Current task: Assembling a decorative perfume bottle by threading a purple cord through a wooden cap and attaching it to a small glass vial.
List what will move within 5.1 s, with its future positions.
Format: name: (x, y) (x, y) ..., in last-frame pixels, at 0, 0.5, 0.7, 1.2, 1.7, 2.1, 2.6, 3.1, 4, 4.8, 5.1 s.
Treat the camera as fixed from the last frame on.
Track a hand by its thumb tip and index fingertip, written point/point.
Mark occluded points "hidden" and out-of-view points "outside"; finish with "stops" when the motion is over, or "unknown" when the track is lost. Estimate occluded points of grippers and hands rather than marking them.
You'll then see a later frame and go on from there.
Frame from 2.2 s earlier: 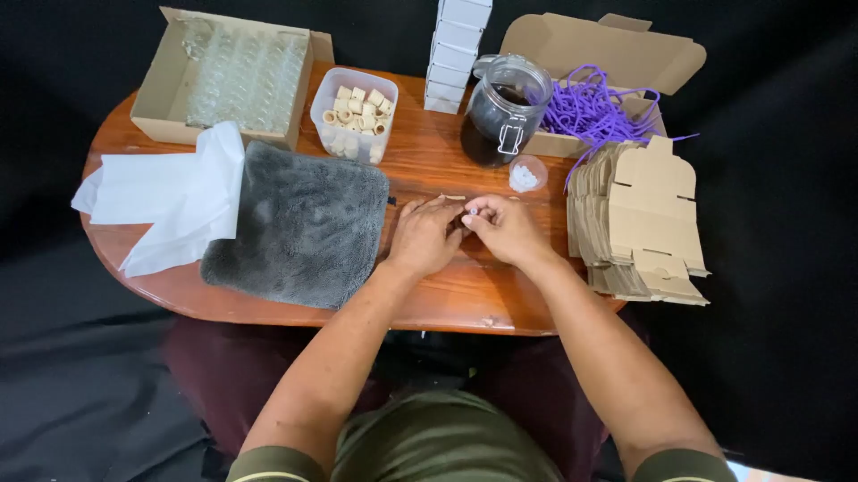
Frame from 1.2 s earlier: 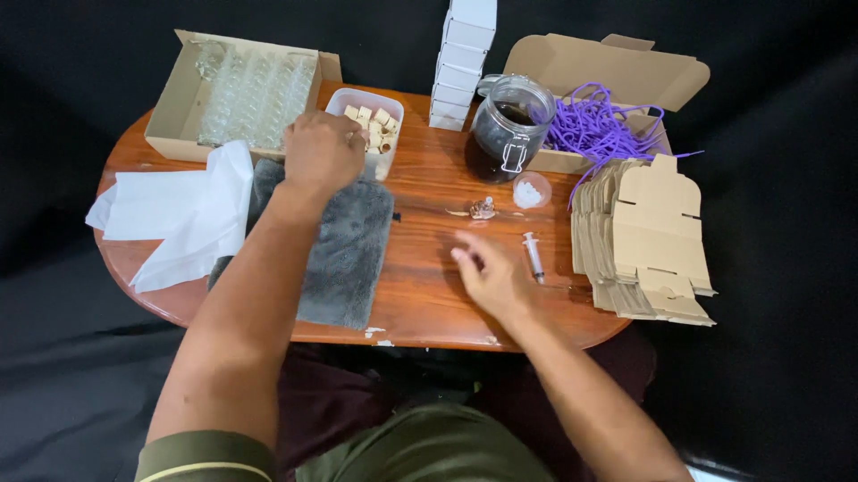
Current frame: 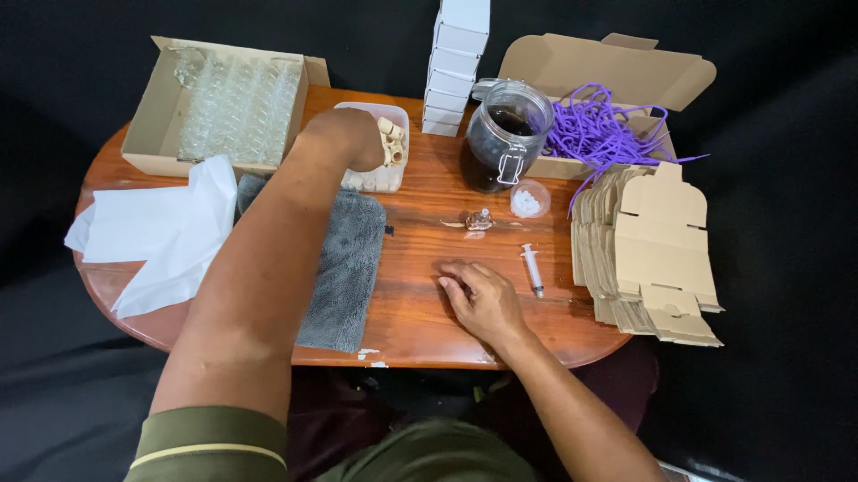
left hand: (369, 153)/(358, 152) (373, 136)/(381, 132) (377, 151)/(371, 152) (354, 127)/(357, 127) (358, 139)/(358, 149) (349, 140)/(361, 136) (350, 145)/(354, 145) (363, 132)/(373, 129) (391, 142)/(403, 146) (371, 130)/(375, 137) (357, 147)/(353, 152)

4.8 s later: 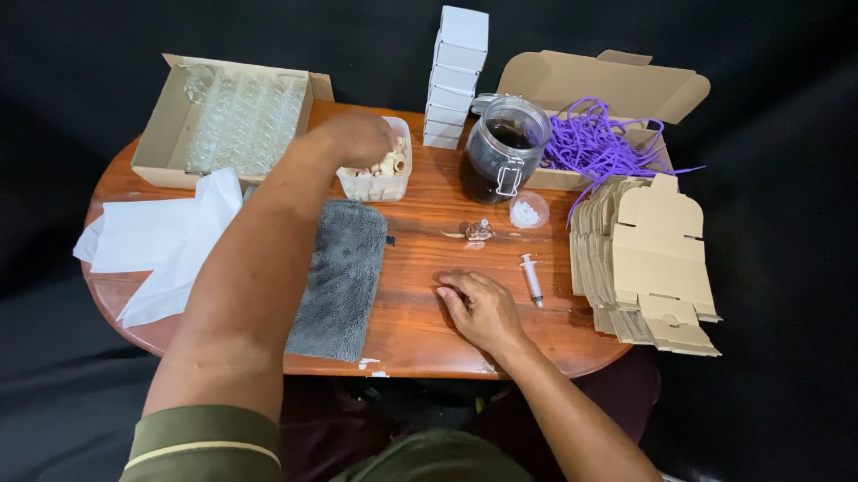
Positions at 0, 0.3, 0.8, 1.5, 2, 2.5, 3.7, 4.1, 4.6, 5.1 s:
left hand: (373, 144)/(378, 151) (360, 160)/(356, 165) (348, 159)/(348, 164) (350, 159)/(364, 156) (368, 170)/(364, 169) (378, 166)/(372, 168) (383, 161)/(387, 154) (378, 169)/(366, 172) (376, 161)/(378, 163) (402, 156)/(389, 167)

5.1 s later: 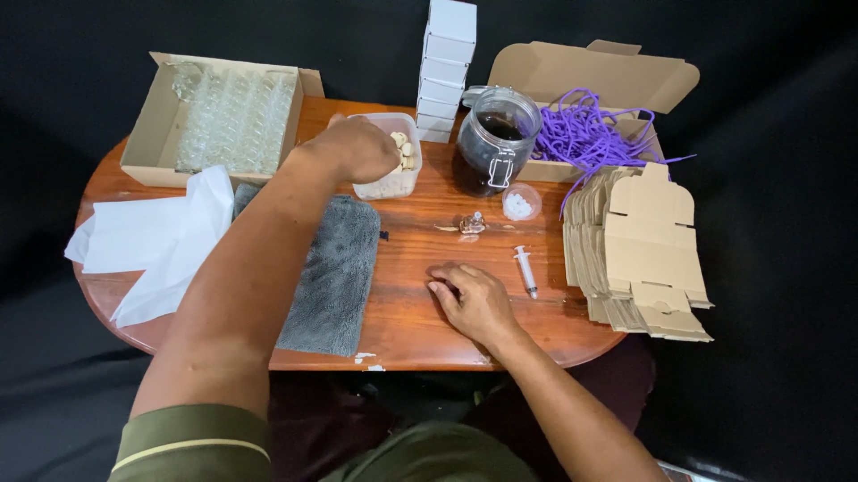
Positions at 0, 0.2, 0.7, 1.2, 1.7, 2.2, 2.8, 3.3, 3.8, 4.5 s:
left hand: (394, 150)/(382, 162) (399, 153)/(369, 160) (404, 191)/(381, 176) (416, 172)/(374, 169) (387, 201)/(373, 181) (383, 202)/(379, 182) (379, 200)/(375, 182) (380, 200)/(372, 184) (382, 199)/(386, 179) (382, 195)/(375, 181)

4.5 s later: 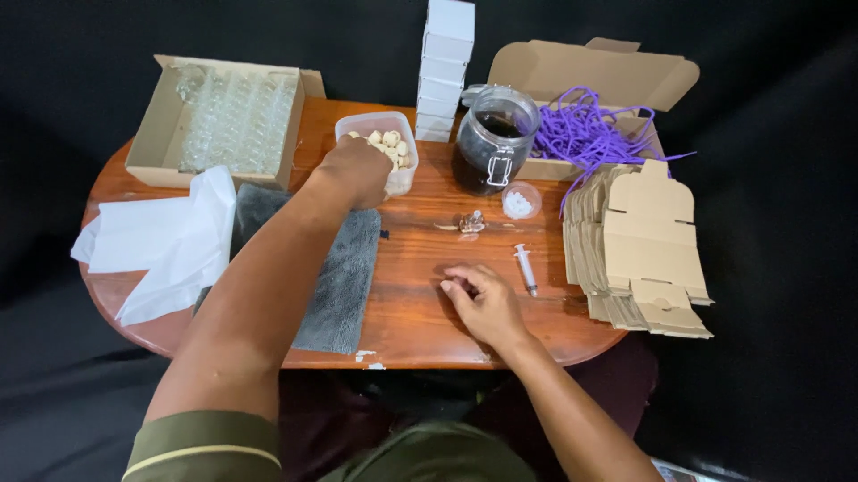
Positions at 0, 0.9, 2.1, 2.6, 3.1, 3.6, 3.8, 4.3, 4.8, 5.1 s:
plastic tub of wooden caps: (378, 154) (378, 154) (371, 156) (369, 154) (369, 154) (363, 135) (364, 134) (366, 140) (364, 145) (362, 152)
left hand: (382, 194)/(375, 180) (365, 201)/(375, 181) (350, 187)/(361, 179) (349, 180)/(353, 172) (348, 183)/(352, 174) (365, 143)/(374, 140) (356, 131)/(360, 135) (349, 139)/(352, 145) (345, 150)/(348, 157) (344, 155)/(349, 161)

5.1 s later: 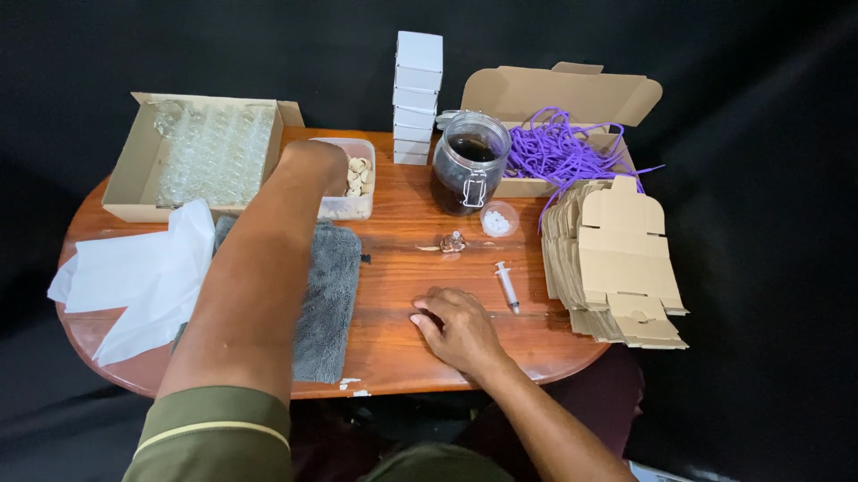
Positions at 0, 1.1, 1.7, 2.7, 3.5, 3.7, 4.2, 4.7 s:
plastic tub of wooden caps: (339, 178) (339, 180) (359, 173) (328, 158) stops
small wooden bead: hidden hidden hidden (395, 173) (414, 233) (413, 232) (403, 231) hidden
left hand: (321, 182)/(327, 187) (320, 187)/(324, 183) (372, 180)/(352, 175) (401, 184)/(398, 169) (409, 227)/(412, 222) (415, 236)/(413, 225) (406, 237)/(408, 226) (369, 179)/(374, 182)
right hand: (415, 316)/(413, 303) (415, 318)/(414, 305) (416, 317)/(415, 304) (419, 312)/(416, 302) (460, 271)/(447, 260) (499, 230)/(483, 221) (453, 269)/(441, 258) (425, 319)/(417, 308)

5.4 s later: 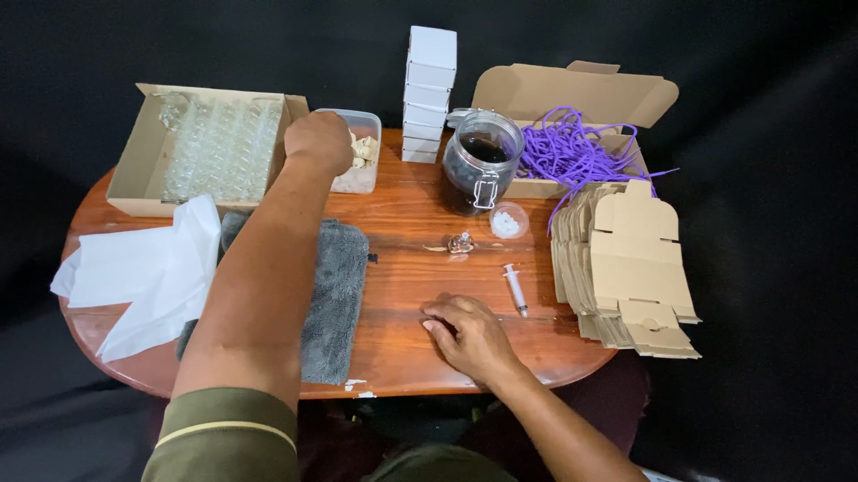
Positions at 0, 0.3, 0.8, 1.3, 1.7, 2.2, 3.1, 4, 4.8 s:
wooden bottle cap: hidden hidden (427, 270) (430, 268) (430, 270) (422, 253) (376, 219) (410, 233) (440, 257)
purple cord: hidden hidden hidden hidden hidden (590, 146) (480, 276) (464, 284) (446, 291)
left hand: (334, 143)/(333, 147) (348, 141)/(339, 144) (421, 273)/(421, 269) (431, 277)/(424, 272) (433, 279)/(425, 273) (428, 265)/(423, 250) (371, 215)/(379, 201) (415, 241)/(413, 222) (444, 267)/(443, 242)
right hand: (426, 322)/(422, 310) (428, 323)/(425, 314) (439, 324)/(434, 316) (564, 185)/(554, 172) (576, 182)/(582, 173) (593, 143)/(585, 141) (514, 266)/(507, 257) (452, 326)/(449, 322) (473, 278)/(467, 264)

